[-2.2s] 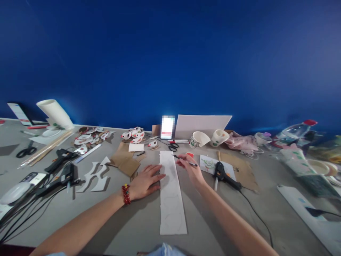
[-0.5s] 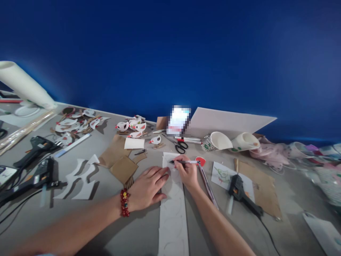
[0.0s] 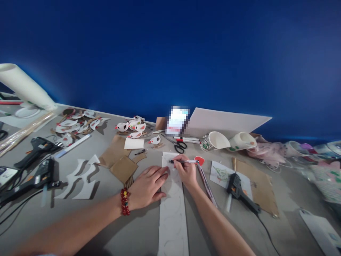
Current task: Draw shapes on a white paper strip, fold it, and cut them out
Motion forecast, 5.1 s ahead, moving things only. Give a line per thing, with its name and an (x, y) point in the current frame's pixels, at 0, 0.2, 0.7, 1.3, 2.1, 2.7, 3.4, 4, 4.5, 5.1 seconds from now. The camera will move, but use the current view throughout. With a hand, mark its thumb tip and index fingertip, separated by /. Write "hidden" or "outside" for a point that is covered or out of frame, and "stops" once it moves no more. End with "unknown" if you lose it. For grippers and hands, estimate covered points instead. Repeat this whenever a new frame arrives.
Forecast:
pen with black grip: (184, 161) (184, 162) (184, 161) (185, 161) (187, 161) (188, 161) (190, 161) (191, 161) (193, 160) (187, 176)
right hand: (176, 161)/(174, 163) (176, 161)/(174, 163) (177, 162)/(174, 163) (177, 162)/(175, 164) (179, 162)/(177, 164) (181, 162)/(178, 164) (183, 161)/(180, 165) (183, 161)/(181, 164) (184, 158)/(181, 156) (178, 175)/(176, 177)

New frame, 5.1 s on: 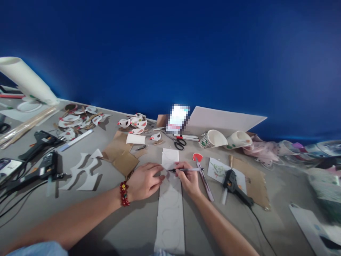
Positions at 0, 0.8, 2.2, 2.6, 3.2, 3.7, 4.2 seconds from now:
pen with black grip: (185, 170) (183, 171) (184, 171) (186, 171) (188, 170) (190, 169) (193, 169)
right hand: (177, 170)/(175, 171) (176, 170)/(174, 172) (177, 171)/(176, 175) (179, 172)/(177, 174) (180, 171)/(178, 174) (181, 170)/(180, 173) (184, 168)/(183, 172)

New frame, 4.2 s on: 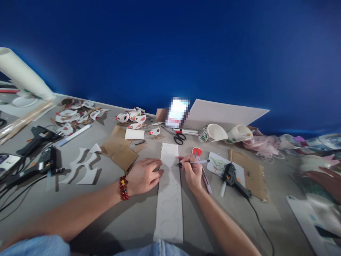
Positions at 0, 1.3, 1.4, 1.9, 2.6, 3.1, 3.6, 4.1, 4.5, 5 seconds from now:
pen with black grip: (193, 163) (186, 183) (185, 183) (186, 183) (187, 182) (188, 182) (190, 182) (191, 181) (192, 182) (198, 180)
right hand: (184, 162)/(183, 166) (175, 181)/(173, 182) (174, 181)/(173, 182) (175, 181)/(173, 182) (176, 182)/(175, 183) (178, 182)/(177, 185) (180, 181)/(179, 185) (181, 181)/(181, 185) (182, 181)/(181, 184) (186, 178)/(185, 179)

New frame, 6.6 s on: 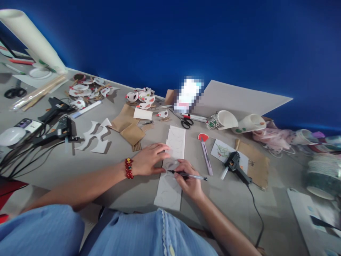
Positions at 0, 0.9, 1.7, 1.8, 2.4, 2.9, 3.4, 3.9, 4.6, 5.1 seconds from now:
pen with black grip: (188, 175) (191, 175) (193, 174) (193, 174) (195, 174) (199, 169) (193, 179) (187, 183) stops
white paper strip: (173, 166) (172, 166) (173, 166) (173, 166) (173, 166) (174, 166) (172, 159) stops
right hand: (177, 173)/(176, 174) (179, 174)/(178, 176) (182, 174)/(182, 176) (182, 174)/(182, 176) (184, 173)/(183, 176) (187, 168)/(186, 167) (182, 180)/(181, 179) (176, 182)/(175, 181) (176, 182)/(175, 182) (178, 182)/(177, 183)

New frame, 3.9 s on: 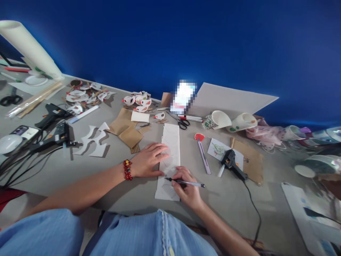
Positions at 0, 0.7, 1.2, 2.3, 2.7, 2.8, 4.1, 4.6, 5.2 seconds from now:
pen with black grip: (185, 182) (185, 183) (187, 183) (191, 181) (192, 181) (192, 181) (192, 189) (187, 201) (187, 201)
left hand: (165, 176)/(169, 157) (165, 176)/(170, 157) (165, 176)/(170, 157) (165, 177)/(170, 157) (166, 177)/(169, 157) (166, 177)/(169, 157) (166, 183)/(172, 160) (164, 190)/(174, 166) (164, 190)/(174, 166)
right hand: (175, 182)/(173, 181) (175, 181)/(174, 182) (177, 182)/(175, 182) (180, 181)/(179, 183) (181, 181)/(180, 183) (181, 181)/(181, 183) (181, 189)/(179, 187) (175, 199)/(174, 200) (175, 199)/(174, 200)

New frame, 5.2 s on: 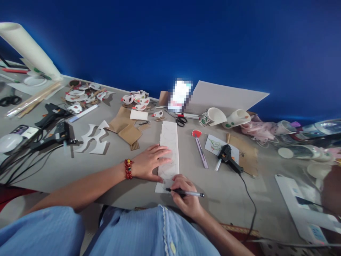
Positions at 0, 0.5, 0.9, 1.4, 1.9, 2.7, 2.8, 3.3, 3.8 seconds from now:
pen with black grip: (185, 193) (186, 192) (187, 192) (188, 192) (189, 192) (191, 191) (191, 191) (195, 189) (194, 189)
right hand: (175, 192)/(173, 193) (175, 192)/(174, 193) (176, 192)/(175, 194) (177, 192)/(177, 194) (177, 192)/(177, 195) (179, 191)/(180, 195) (180, 191)/(179, 194) (182, 189)/(182, 192) (182, 189)/(182, 192)

